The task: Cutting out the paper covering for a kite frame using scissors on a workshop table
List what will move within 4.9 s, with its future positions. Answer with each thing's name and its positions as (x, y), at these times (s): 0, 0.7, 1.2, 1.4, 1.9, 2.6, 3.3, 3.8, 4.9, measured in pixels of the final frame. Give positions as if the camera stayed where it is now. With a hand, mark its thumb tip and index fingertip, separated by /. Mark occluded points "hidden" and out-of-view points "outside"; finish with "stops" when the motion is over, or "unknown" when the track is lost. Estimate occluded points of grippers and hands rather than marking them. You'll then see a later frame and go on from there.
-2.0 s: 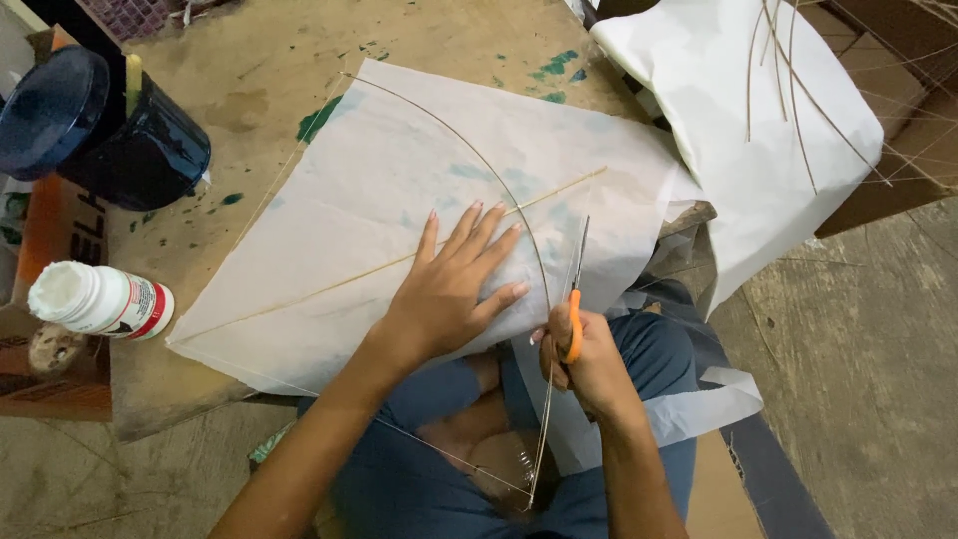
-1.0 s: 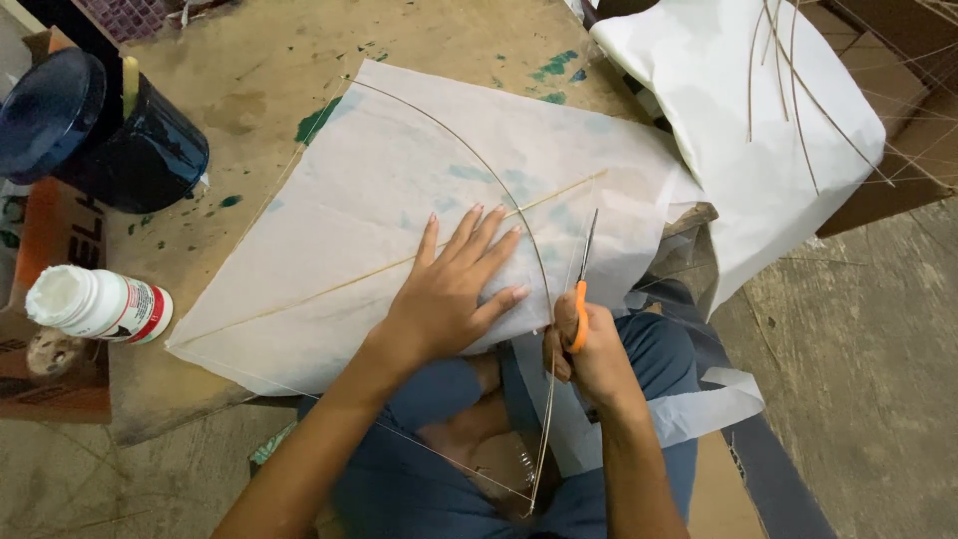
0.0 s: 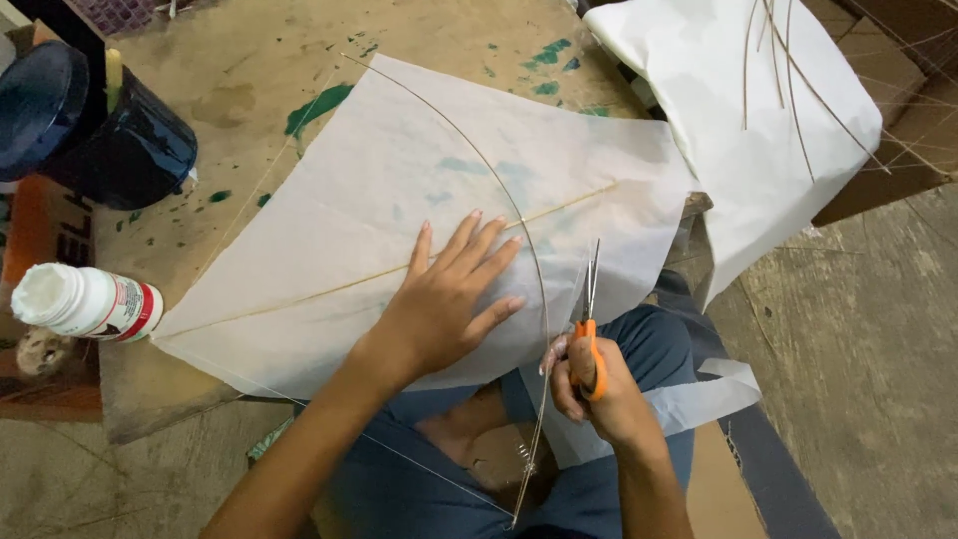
orange-handled scissors: (587, 322) (591, 319) (591, 302) (591, 300) (589, 293) (590, 283) (590, 275) (596, 292) (602, 287)
left hand: (518, 305)/(519, 243) (539, 281)/(545, 229) (542, 282)/(546, 230) (538, 280)/(545, 229) (529, 269)/(543, 229) (529, 271)/(541, 230) (528, 272)/(543, 230) (531, 279)/(548, 235) (537, 283)/(550, 244)
right hand: (580, 336)/(543, 378) (579, 330)/(548, 381) (580, 309)/(543, 345) (577, 309)/(543, 342) (574, 301)/(543, 330) (573, 289)/(538, 322) (571, 281)/(541, 318) (584, 301)/(546, 331) (583, 289)/(555, 353)

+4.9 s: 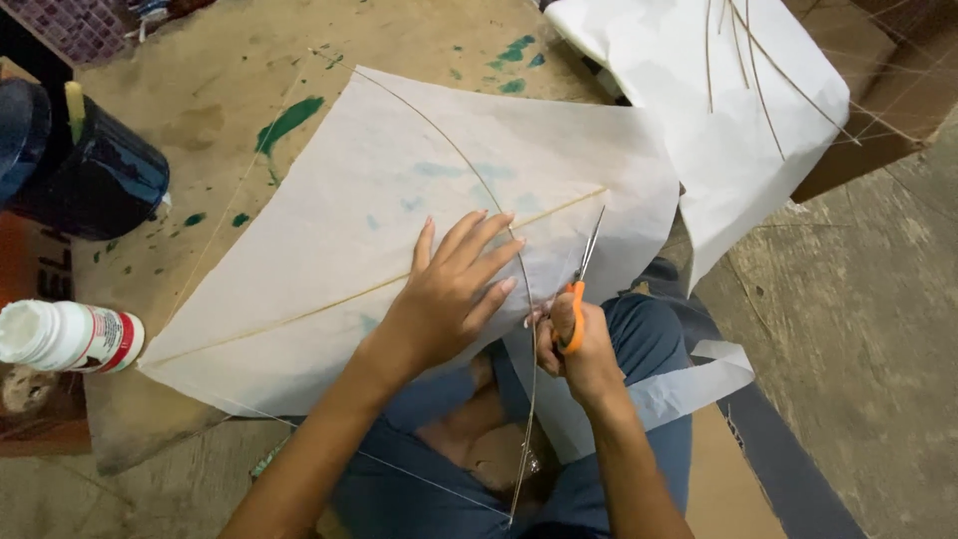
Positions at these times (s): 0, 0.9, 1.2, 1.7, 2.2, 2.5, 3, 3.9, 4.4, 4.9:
orange-handled scissors: (579, 283) (577, 276) (574, 273) (581, 264) (589, 258) (595, 253) (602, 252) (607, 249) stops
left hand: (513, 284)/(524, 243) (509, 286)/(528, 248) (509, 288)/(527, 246) (509, 291)/(527, 247) (511, 292)/(528, 247) (511, 294)/(528, 247) (512, 292)/(527, 245) (571, 241)/(567, 197) stops
right hand: (560, 286)/(538, 352) (558, 283)/(527, 313) (548, 278)/(521, 313) (561, 271)/(536, 312) (566, 262)/(540, 300) (576, 261)/(546, 300) (584, 259)/(564, 321) (591, 262)/(567, 301) (586, 264)/(573, 307) (590, 260)/(578, 302)

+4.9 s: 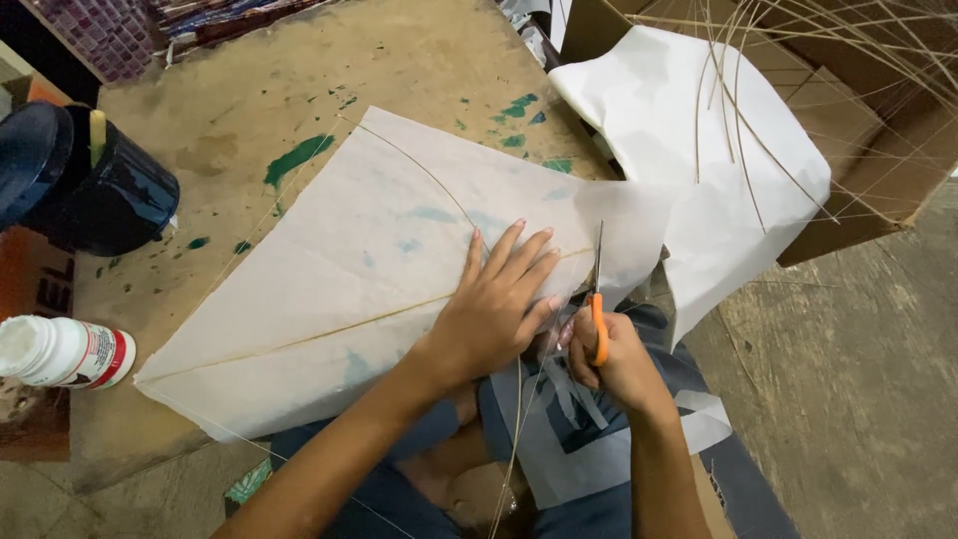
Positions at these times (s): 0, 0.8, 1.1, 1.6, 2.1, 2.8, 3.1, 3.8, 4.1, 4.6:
orange-handled scissors: (596, 295) (608, 287) (613, 294) (617, 292) (624, 296) (634, 308) (631, 308) (617, 311) (616, 330) (606, 347)
translucent white kite paper: (413, 274) (414, 274) (420, 271) (426, 270) (426, 270) (433, 266) (428, 262) (413, 243) (414, 247) (418, 226)
bamboo and string kite frame: (428, 301) (431, 301) (435, 299) (441, 299) (441, 298) (454, 292) (450, 284) (436, 240) (432, 249) (429, 233)
left hand: (559, 301)/(559, 254) (561, 302)/(560, 257) (563, 309)/(562, 264) (563, 313)/(566, 268) (553, 311)/(553, 264) (552, 311)/(534, 256) (541, 289)/(527, 261) (514, 245)/(501, 246) (503, 267)/(499, 247) (492, 263)/(504, 228)
right hand: (576, 312)/(562, 350) (597, 291)/(582, 349) (603, 302)/(585, 355) (601, 305)/(588, 351) (616, 311)/(598, 351) (625, 320)/(602, 363) (622, 321)/(598, 357) (607, 329)/(586, 365) (618, 353)/(585, 388) (612, 362)/(588, 410)

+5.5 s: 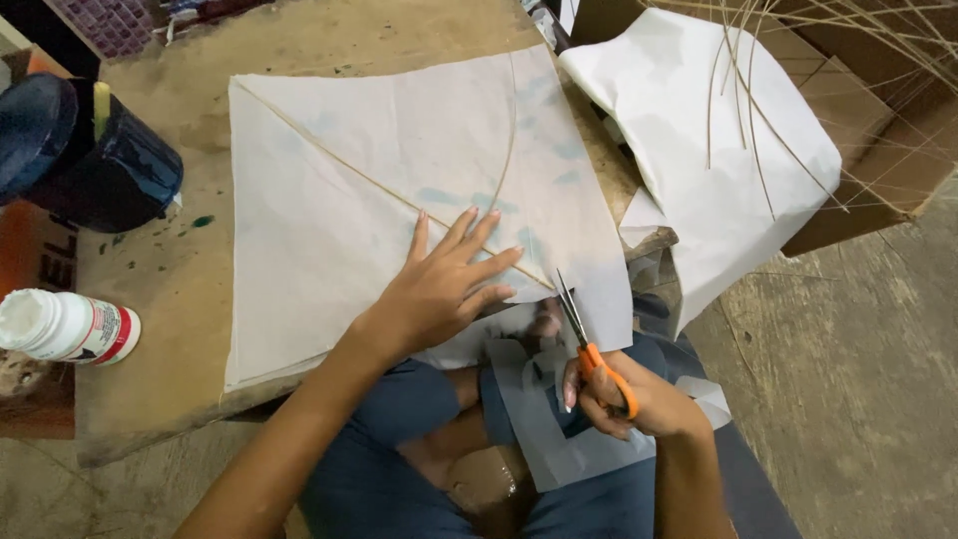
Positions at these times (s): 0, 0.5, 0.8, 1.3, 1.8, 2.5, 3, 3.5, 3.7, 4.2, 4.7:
orange-handled scissors: (587, 346) (586, 344) (586, 345) (581, 340) (586, 338) (597, 349) (613, 341) (603, 360) (603, 368) (602, 362) (594, 347)
translucent white kite paper: (419, 214) (419, 211) (419, 213) (419, 213) (419, 210) (421, 210) (422, 212) (421, 212) (423, 218) (428, 236) (428, 236)
bamboo and string kite frame: (434, 219) (432, 217) (433, 218) (432, 217) (432, 216) (433, 218) (435, 218) (434, 219) (436, 224) (447, 245) (447, 245)
left hand: (512, 292)/(522, 252) (510, 296)/(520, 256) (507, 291)/(517, 253) (508, 292)/(519, 257) (508, 293)/(517, 257) (508, 293)/(519, 257) (505, 295)/(516, 257) (503, 297)/(516, 256) (508, 305)/(521, 264) (526, 336)/(538, 291) (514, 305)/(524, 264)
right hand: (593, 362)/(572, 408) (585, 365)/(574, 405) (583, 369)/(577, 405) (582, 358)/(563, 398) (592, 353)/(572, 398) (613, 368)/(574, 412) (634, 351)/(586, 408) (614, 380)/(590, 424) (612, 390)/(592, 435) (609, 379)/(594, 424) (593, 368)/(582, 405)

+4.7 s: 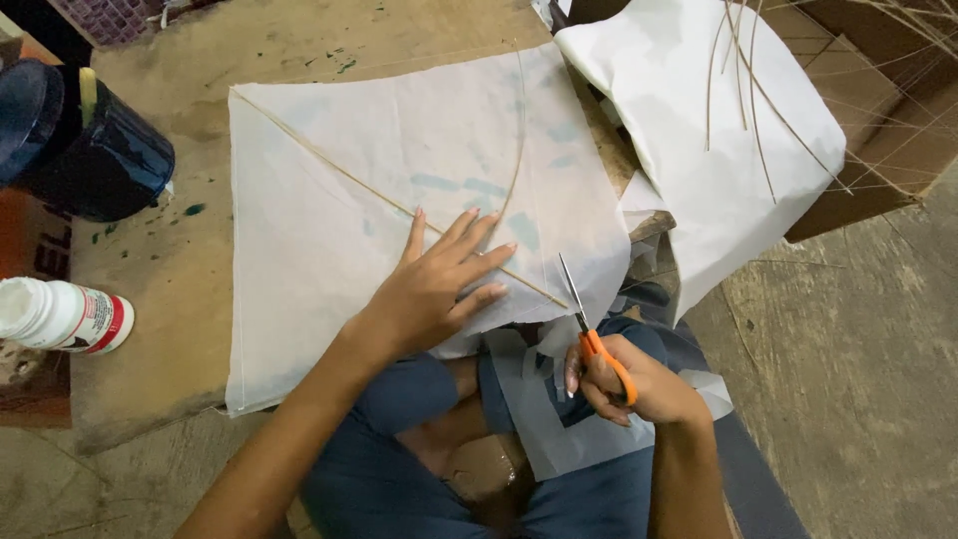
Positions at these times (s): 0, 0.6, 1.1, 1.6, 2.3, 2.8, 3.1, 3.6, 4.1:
orange-handled scissors: (588, 332) (584, 331) (580, 323) (573, 317) (575, 315) (573, 309) (573, 307) (570, 305) (566, 302)
right hand: (587, 353)/(577, 392) (574, 354)/(582, 396) (570, 345)/(570, 389) (556, 347)/(571, 384) (563, 334)/(558, 376) (560, 330)/(557, 372) (558, 327)/(560, 373) (548, 330)/(561, 373) (545, 324)/(568, 370)

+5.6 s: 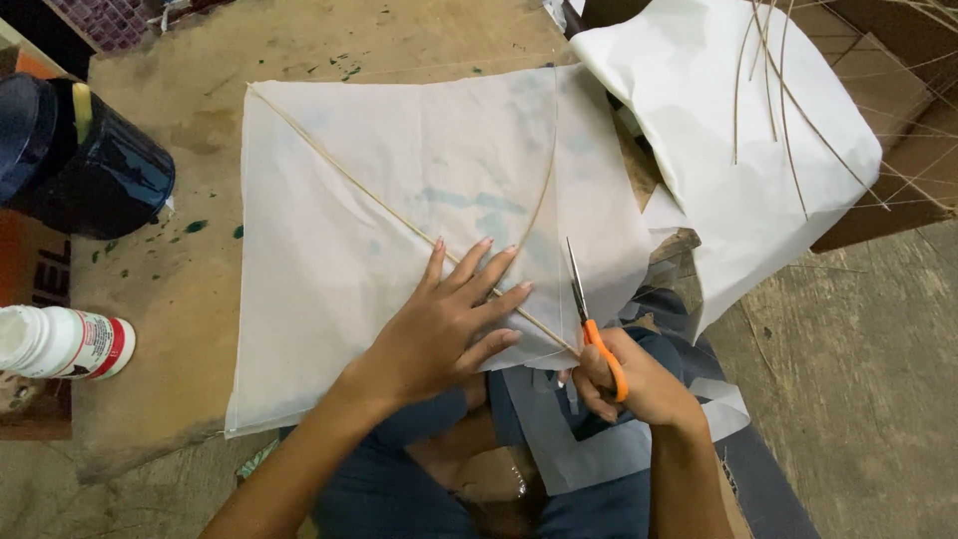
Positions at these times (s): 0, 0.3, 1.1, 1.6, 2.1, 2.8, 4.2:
left hand: (520, 336)/(535, 287) (526, 343)/(544, 293) (525, 342)/(542, 292) (525, 344)/(542, 291) (524, 345)/(541, 294) (525, 344)/(540, 291) (526, 265)/(532, 222)
right hand: (574, 343)/(590, 392) (583, 340)/(600, 399) (576, 355)/(599, 405) (564, 354)/(593, 402) (573, 354)/(595, 405) (570, 342)/(593, 393) (559, 326)/(574, 368)

